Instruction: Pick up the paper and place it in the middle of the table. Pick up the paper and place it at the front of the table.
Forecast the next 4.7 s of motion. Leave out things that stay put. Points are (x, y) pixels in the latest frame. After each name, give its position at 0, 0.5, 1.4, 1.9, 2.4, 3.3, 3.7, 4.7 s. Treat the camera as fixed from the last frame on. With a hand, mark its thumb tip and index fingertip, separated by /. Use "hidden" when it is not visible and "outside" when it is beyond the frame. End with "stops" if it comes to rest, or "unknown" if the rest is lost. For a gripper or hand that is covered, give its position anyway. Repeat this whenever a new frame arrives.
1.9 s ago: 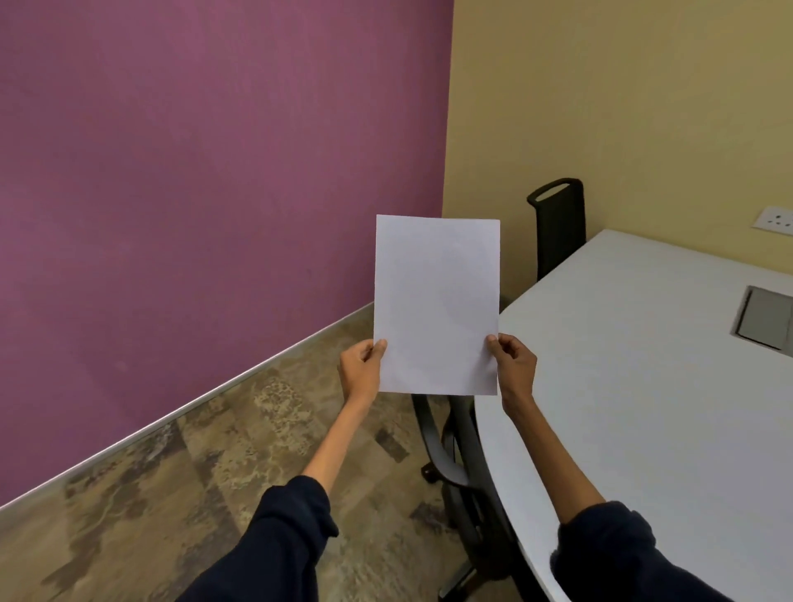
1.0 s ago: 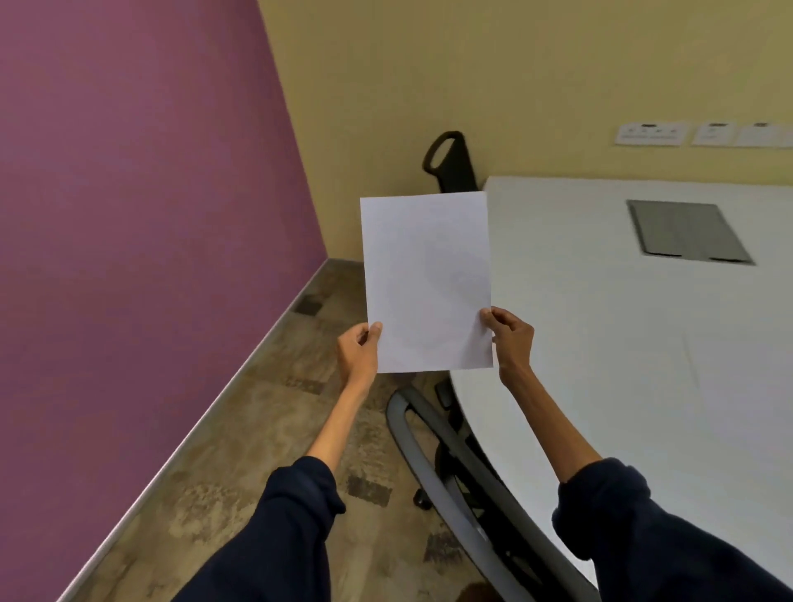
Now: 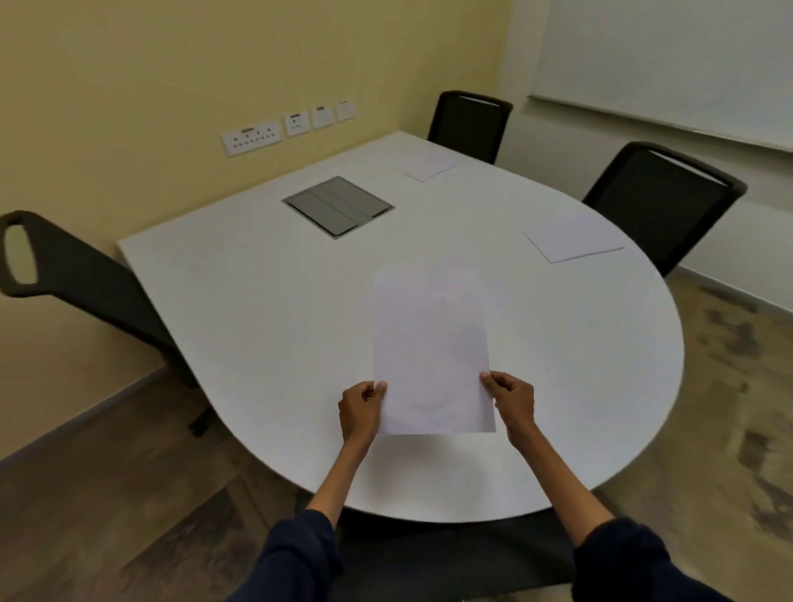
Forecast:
white sheet of paper: (432, 353) (437, 402) (443, 421) (441, 418) (438, 411) stops
left hand: (382, 385)/(374, 406) (395, 421)/(385, 433) (430, 445)/(411, 402) (428, 425)/(409, 396) (452, 374)/(439, 349) (650, 348)/(613, 310) (648, 315)/(609, 288) (483, 298)/(477, 298)
right hand: (483, 376)/(482, 377) (479, 419)/(483, 422) (461, 440)/(476, 407) (467, 432)/(478, 405) (508, 383)/(516, 372) (748, 347)/(757, 319) (737, 311)/(741, 290) (545, 259)/(541, 252)

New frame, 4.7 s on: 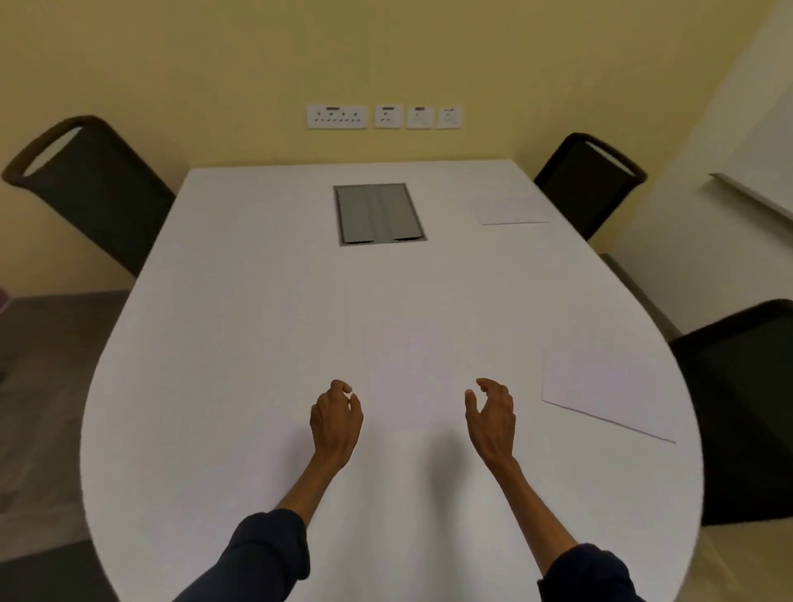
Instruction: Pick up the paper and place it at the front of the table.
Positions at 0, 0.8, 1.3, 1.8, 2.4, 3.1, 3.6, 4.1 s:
white sheet of paper: (410, 372) (410, 371) (411, 376) (418, 369) (363, 368) outside outside outside
left hand: (352, 398)/(349, 394) (401, 412)/(353, 394) (401, 416)/(375, 401) (400, 383)/(371, 395) (329, 368)/(305, 353) outside outside outside
right hand: (472, 395)/(478, 383) (437, 401)/(456, 387) (435, 404)/(447, 392) (433, 384)/(436, 379) (403, 337)/(402, 330) outside/(35, 589) outside outside

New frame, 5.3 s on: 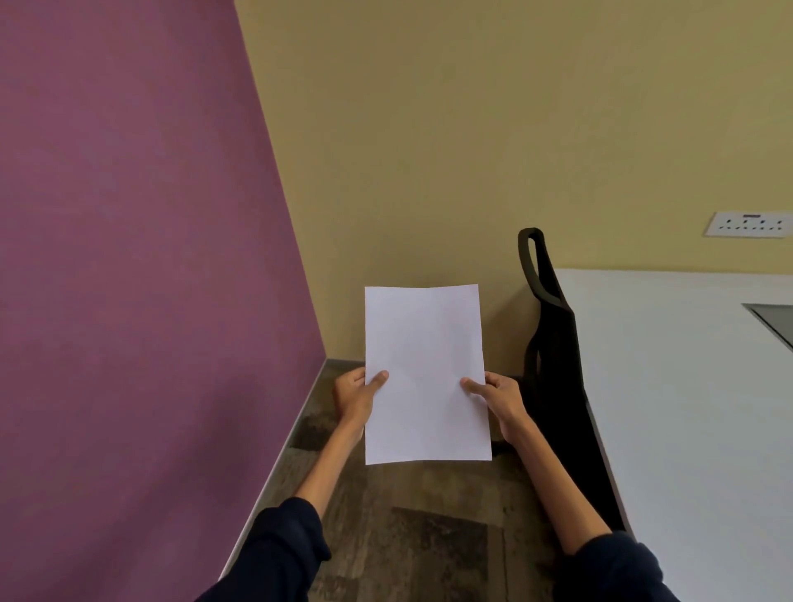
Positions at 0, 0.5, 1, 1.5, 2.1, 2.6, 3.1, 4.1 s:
white sheet of paper: (426, 374) (456, 272) (496, 214) (587, 218) (656, 267) (653, 309) (638, 328) (638, 329)
left hand: (387, 376)/(385, 373) (427, 271)/(424, 271) (472, 213)/(470, 216) (551, 222)/(553, 220) (626, 256)/(629, 255) (631, 297)/(636, 294) (617, 313)/(625, 309) (623, 315)/(644, 312)
right hand: (460, 379)/(463, 382) (483, 275)/(486, 280) (517, 219)/(521, 225) (602, 233)/(605, 237) (663, 284)/(666, 287) (659, 323)/(662, 327) (639, 341)/(656, 354) (642, 345)/(667, 353)

